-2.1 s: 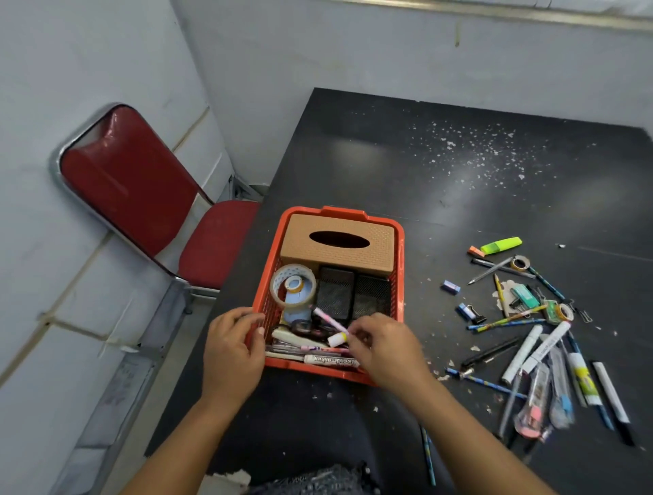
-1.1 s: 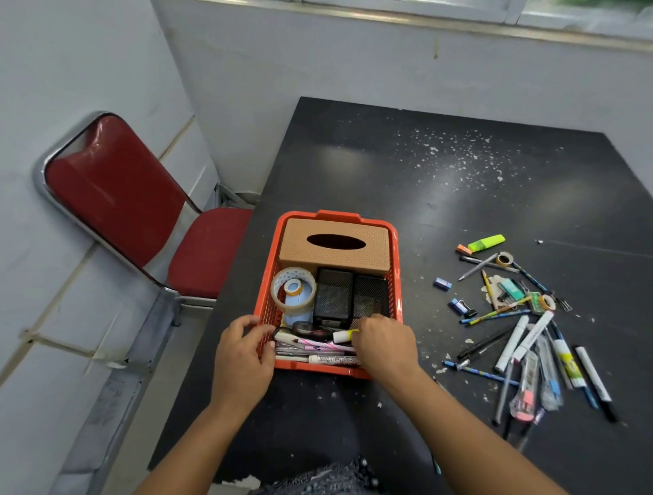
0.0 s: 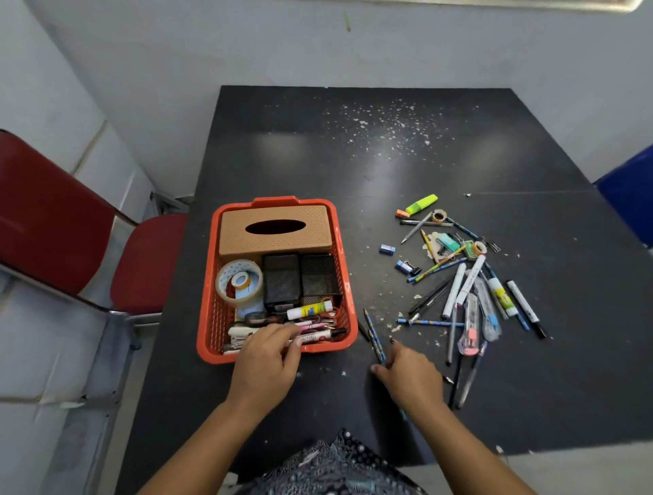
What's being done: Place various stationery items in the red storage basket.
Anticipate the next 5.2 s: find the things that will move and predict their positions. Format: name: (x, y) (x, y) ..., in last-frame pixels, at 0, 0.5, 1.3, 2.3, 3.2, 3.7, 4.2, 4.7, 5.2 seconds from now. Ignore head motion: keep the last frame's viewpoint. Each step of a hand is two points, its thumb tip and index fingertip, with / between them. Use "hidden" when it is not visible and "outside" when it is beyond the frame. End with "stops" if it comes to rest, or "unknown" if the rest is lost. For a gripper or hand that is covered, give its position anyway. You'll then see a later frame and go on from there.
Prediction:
black pen: (368, 338) (359, 321) (283, 318) (287, 321) (287, 321) (287, 321) (287, 321) (287, 321) hidden
gray and black pen: (445, 379) (445, 379) hidden (414, 354) (289, 327) (303, 324) (303, 324) (303, 324) hidden
blue patterned pencil: (374, 338) (374, 338) (374, 338) (374, 338) (374, 338) (374, 338) (374, 338) (383, 345) (281, 313)
left hand: (299, 341)/(301, 329) (301, 340)/(302, 333) (261, 335)/(257, 326) (313, 345)/(309, 341) (290, 354)/(288, 343) (294, 352)/(290, 344) (318, 356)/(309, 346) (299, 360)/(292, 343) (262, 340)/(262, 327)
right hand: (374, 363)/(392, 363) (357, 319)/(362, 324) (309, 325)/(313, 325) (416, 365)/(424, 366) (302, 325)/(297, 320) (342, 318)/(340, 306) (387, 382)/(408, 385) (387, 374)/(398, 393) (314, 316)/(312, 314)

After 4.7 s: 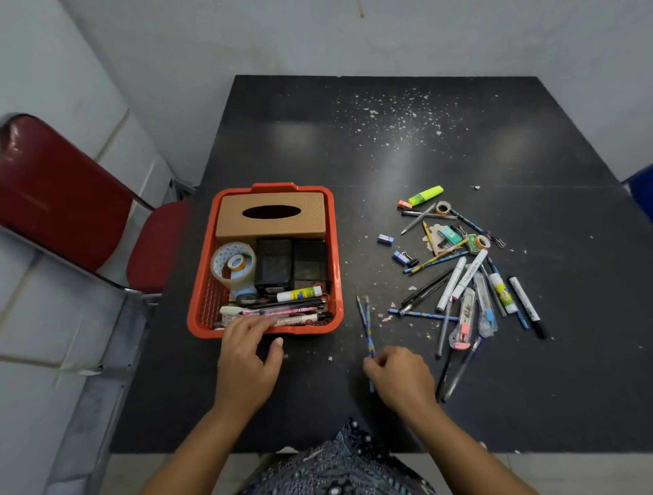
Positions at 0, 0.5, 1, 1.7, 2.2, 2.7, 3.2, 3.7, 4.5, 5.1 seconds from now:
blue patterned pencil: (369, 332) (271, 295) stops
blue patterned pencil: (367, 352) (367, 352) (367, 352) (363, 320) (255, 309) (273, 328) stops
yellow and white glue stick: (503, 293) (503, 293) (503, 293) (503, 293) (503, 293) (503, 293) (503, 293) (507, 291) (476, 282) (316, 277)
left hand: (279, 339)/(276, 322) (244, 317)/(247, 306) (265, 307)/(269, 299) (253, 307)/(258, 299) (223, 316)/(228, 305) (253, 314)/(258, 309) (335, 309)/(340, 294) (435, 328)/(433, 309) (425, 307)/(427, 294) (319, 279)/(315, 271)
right hand: (369, 360)/(378, 379) (300, 298)/(299, 297) (331, 283)/(332, 277) (372, 331)/(373, 332) (279, 305)/(280, 306) (294, 303)/(295, 297) (399, 306)/(400, 302) (519, 305)/(517, 302) (481, 295)/(483, 298) (325, 294)/(327, 292)

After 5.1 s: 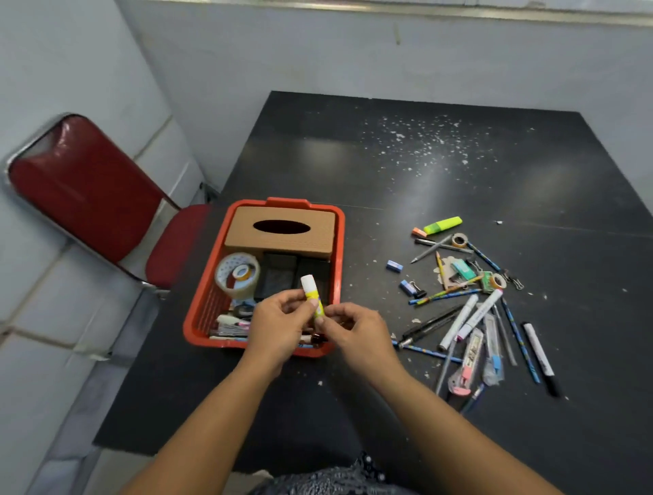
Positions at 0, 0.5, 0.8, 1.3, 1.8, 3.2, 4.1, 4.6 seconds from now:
yellow and white glue stick: (313, 299) (228, 308) (234, 301) stops
small teal staple box: (464, 269) (464, 269) (464, 269) (464, 269) (464, 269) (345, 262) (216, 300) (212, 317)
left hand: (314, 302)/(312, 293) (225, 298)/(213, 300) (236, 296)/(222, 300) (316, 282)/(311, 262) (394, 307)/(391, 290) (294, 309)/(298, 299) (182, 328)/(183, 311) (182, 328)/(185, 310)
right hand: (318, 319)/(321, 316) (314, 317)/(315, 308) (319, 318)/(320, 309) (353, 307)/(353, 302) (440, 286)/(438, 289) (346, 265)/(346, 256) (203, 306)/(214, 303) (216, 327)/(212, 315)

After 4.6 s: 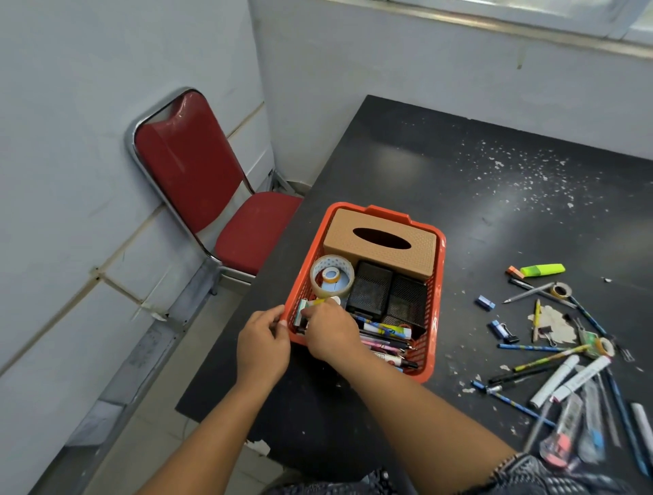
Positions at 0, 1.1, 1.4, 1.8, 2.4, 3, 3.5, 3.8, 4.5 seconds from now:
small green staple box: (590, 343) (590, 343) (590, 343) (591, 335) (607, 319) (554, 330) (443, 332) (339, 311) (311, 289)
left hand: (281, 321)/(283, 303) (483, 385)/(488, 361) (501, 368)/(492, 339) (494, 358)/(484, 338) (493, 357)/(482, 338) (529, 347)/(530, 328) (446, 338)/(448, 332) (336, 319)/(337, 319) (318, 304)/(312, 303)
right hand: (311, 327)/(305, 313) (558, 360)/(549, 354) (614, 357)/(601, 354) (590, 330)/(605, 338) (607, 313)/(615, 323) (557, 310)/(553, 323) (463, 315)/(458, 334) (425, 322)/(427, 328) (422, 326)/(423, 327)

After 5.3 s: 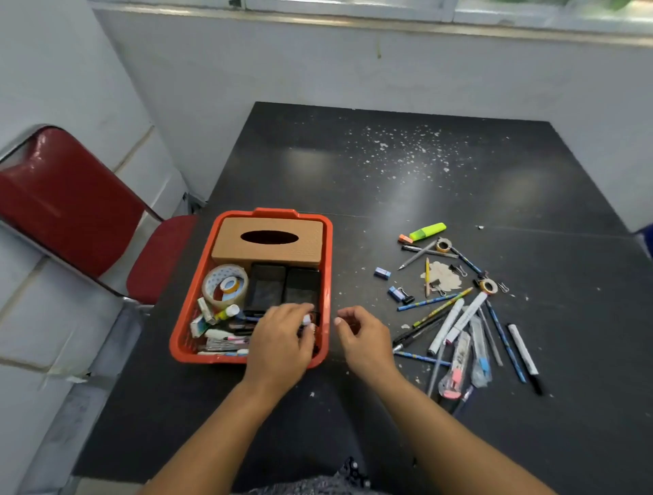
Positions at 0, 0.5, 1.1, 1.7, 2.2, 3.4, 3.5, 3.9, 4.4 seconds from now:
pink utility knife in plastic wrap: (457, 365) (462, 355) (451, 357) (271, 324) (259, 343) stops
blue utility knife in plastic wrap: (480, 351) (480, 351) (480, 351) (480, 351) (480, 351) (483, 353) (483, 355) (470, 345) (307, 321)
left hand: (312, 326)/(312, 304) (394, 370)/(396, 353) (361, 357)/(366, 341) (216, 355)/(215, 341) (219, 353)/(222, 340) (340, 353)/(344, 342) (341, 354)/(344, 342) (329, 353)/(333, 347) (231, 350)/(236, 343)
right hand: (337, 319)/(335, 317) (448, 360)/(453, 356) (448, 362)/(461, 360) (289, 336)/(281, 330) (287, 347)/(283, 353) (475, 360)/(486, 357) (474, 362)/(487, 359) (466, 353)/(481, 349) (321, 341)/(322, 326)

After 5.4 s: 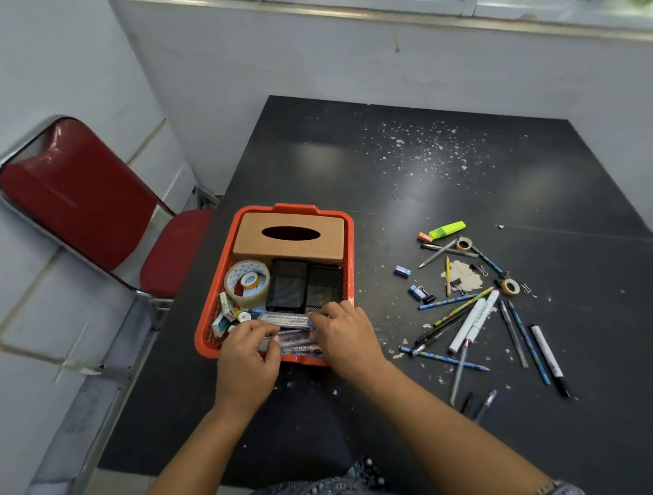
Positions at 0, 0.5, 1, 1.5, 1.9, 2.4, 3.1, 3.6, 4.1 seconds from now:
neon yellow highlighter: (447, 230) (447, 230) (447, 230) (447, 230) (436, 233) (433, 218) (308, 291) (255, 335) (260, 339)
left hand: (275, 339)/(277, 330) (339, 328)/(342, 319) (376, 298)/(378, 285) (377, 288)/(379, 277) (380, 288)/(379, 279) (379, 278)/(378, 275) (298, 304)/(297, 287) (241, 340)/(248, 321) (253, 325)/(266, 314)
right hand: (309, 332)/(311, 317) (372, 315)/(373, 305) (439, 287)/(438, 290) (451, 233)/(447, 236) (444, 232)/(428, 227) (431, 220)/(434, 212) (339, 277)/(342, 263) (334, 304)/(340, 287) (345, 306)/(345, 291)

